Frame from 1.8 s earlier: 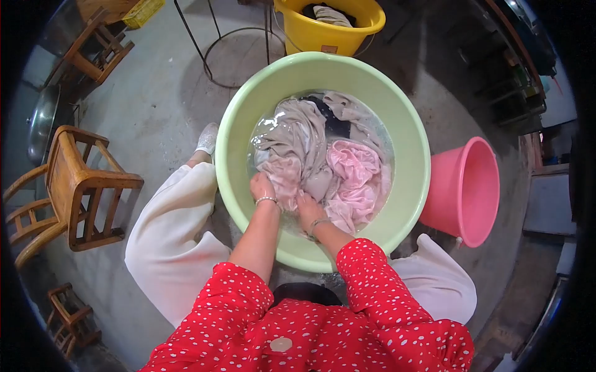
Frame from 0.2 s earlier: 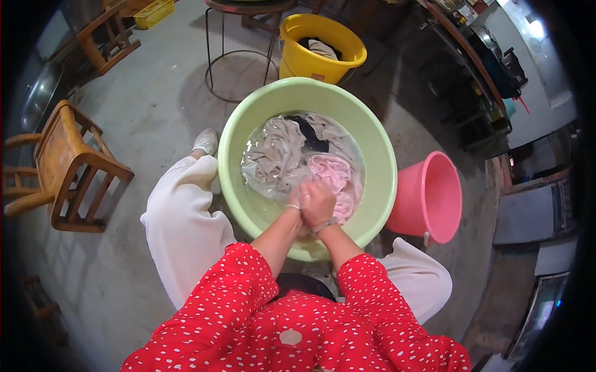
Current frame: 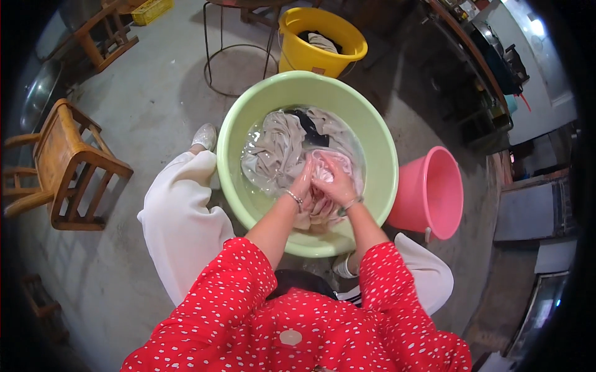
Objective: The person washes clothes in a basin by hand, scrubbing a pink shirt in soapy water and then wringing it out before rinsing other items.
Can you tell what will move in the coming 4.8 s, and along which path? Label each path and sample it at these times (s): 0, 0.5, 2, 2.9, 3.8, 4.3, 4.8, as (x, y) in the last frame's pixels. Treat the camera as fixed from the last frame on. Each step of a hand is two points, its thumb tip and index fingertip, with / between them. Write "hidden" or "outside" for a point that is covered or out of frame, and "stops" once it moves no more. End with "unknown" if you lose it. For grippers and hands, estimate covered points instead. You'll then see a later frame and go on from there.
pale pink shirt: (320, 193) (338, 173) (321, 196) (300, 200) (263, 195) (278, 209) (342, 187)
left hand: (312, 156)/(326, 167) (321, 172)/(346, 189) (286, 173)/(293, 179) (304, 181)/(316, 184) (285, 187)/(275, 176) (292, 194)/(286, 180) (327, 215)/(332, 171)
right hand: (314, 179)/(318, 164) (349, 160)/(355, 153) (336, 190)/(328, 170) (292, 201)/(294, 195) (283, 226)/(286, 206) (306, 227)/(298, 209) (354, 171)/(350, 152)

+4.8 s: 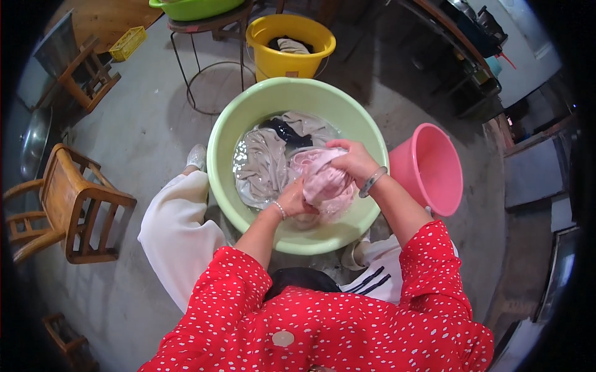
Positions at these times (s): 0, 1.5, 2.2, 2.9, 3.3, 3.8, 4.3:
pale pink shirt: (326, 182) (316, 157) (314, 172) (326, 164) (321, 165) (317, 164) (335, 117)
left hand: (318, 212)/(316, 169) (336, 166)/(335, 152) (320, 156)/(338, 162) (322, 142)/(351, 141) (327, 147)/(343, 151) (317, 141)/(330, 148) (296, 114)/(339, 126)
right hand: (331, 164)/(326, 147) (347, 147)/(337, 125) (323, 163)/(327, 134) (392, 127)/(335, 111) (339, 140)/(336, 138) (330, 144)/(328, 139) (350, 124)/(360, 112)

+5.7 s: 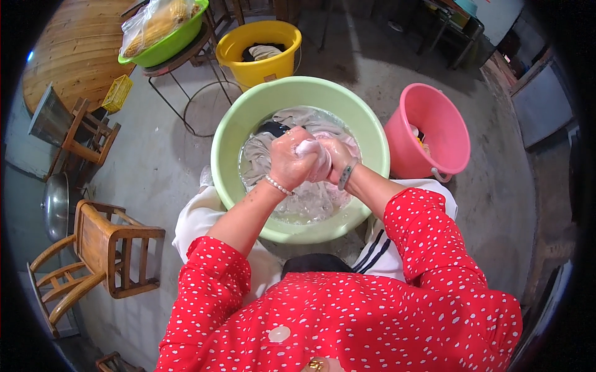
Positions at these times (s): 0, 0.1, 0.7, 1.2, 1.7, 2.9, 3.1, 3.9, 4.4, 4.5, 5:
pale pink shirt: (314, 157) (314, 159) (397, 84) (427, 143) stops
bright pink garment: (346, 147) (346, 147) (346, 147) (346, 147) (346, 147) (346, 147) (346, 147) (346, 147) (346, 147) (346, 147) (304, 138)
left hand: (313, 151)/(312, 148) (313, 153)/(313, 150) (315, 158)/(309, 140) (309, 169)/(305, 160) (255, 128)/(253, 119) (209, 226)/(204, 226) (206, 225)/(201, 225) (201, 166)/(195, 152) (242, 185)/(241, 167) (242, 191)/(241, 170) (238, 193)/(243, 167)
right hand: (311, 142)/(303, 145) (310, 143)/(302, 148) (425, 66)/(427, 65) (443, 85)/(439, 81) (356, 137)/(349, 134) (349, 159)/(337, 155) (353, 166)/(342, 160) (348, 169)/(335, 164) (348, 157)/(336, 156) (348, 159)/(339, 159) (307, 179)/(311, 165)

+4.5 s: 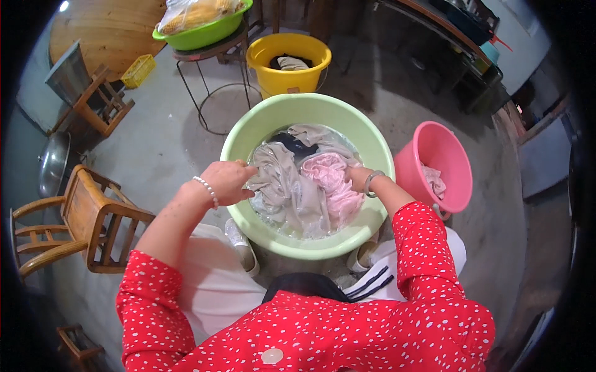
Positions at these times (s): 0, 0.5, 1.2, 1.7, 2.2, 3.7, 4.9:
bright pink garment: (333, 183) (333, 179) (338, 184) (333, 187) (331, 179) (353, 92) (330, 180)
left hand: (251, 192)/(254, 172) (248, 193)/(258, 168) (277, 189)/(286, 169) (329, 184)/(328, 175) (278, 191)/(281, 181) (264, 95)/(266, 82) (284, 166)/(288, 161)
right hand: (356, 184)/(347, 182) (310, 196)/(317, 184) (348, 152)/(355, 152) (348, 180)/(346, 170) (399, 147)/(394, 145) (390, 20)/(389, 12) (320, 210)/(326, 206)

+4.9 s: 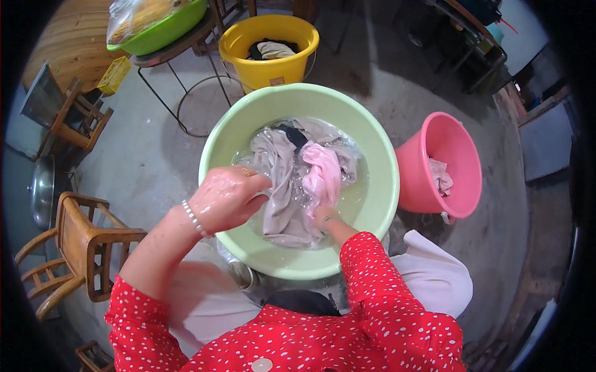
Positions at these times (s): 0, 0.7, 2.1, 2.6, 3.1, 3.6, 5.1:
bright pink garment: (321, 179) (302, 196) (315, 208) (293, 210) (294, 210) (313, 207) (314, 214)
left hand: (260, 197)/(264, 189) (286, 195)/(306, 198) (317, 210)/(323, 217) (295, 197)/(308, 197) (302, 193)/(313, 196) (336, 223)/(336, 219) (280, 204)/(282, 208)
right hand: (313, 212)/(320, 206) (276, 225)/(273, 207) (326, 212)/(323, 199) (289, 213)/(294, 215) (300, 206)/(306, 203) (324, 203)/(320, 196) (314, 215)/(326, 203)

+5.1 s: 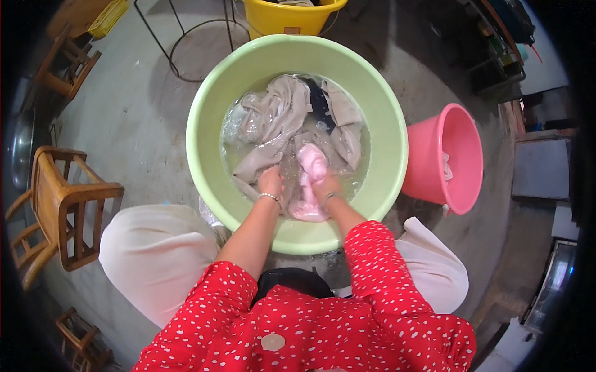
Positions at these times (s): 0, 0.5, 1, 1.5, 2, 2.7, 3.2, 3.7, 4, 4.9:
bright pink garment: (311, 181) (308, 193) (315, 180) (289, 176) (280, 182) (313, 185) (304, 173) (299, 172) (291, 180) (291, 171)
left hand: (277, 166)/(279, 170) (291, 169)/(293, 171) (289, 150)/(306, 155) (301, 161)/(311, 161) (304, 162)/(310, 158) (329, 173)/(325, 169) (287, 146)/(296, 152) (301, 153)/(313, 155) (310, 164)/(316, 167) (280, 171)/(282, 177)
right hand: (311, 182)/(325, 171) (315, 178)/(326, 176) (323, 172)/(315, 160) (285, 182)/(283, 176) (285, 178)/(291, 177) (339, 144)/(331, 143) (322, 165)/(318, 148) (306, 161)/(309, 151) (310, 171)/(316, 163) (321, 177)/(324, 170)

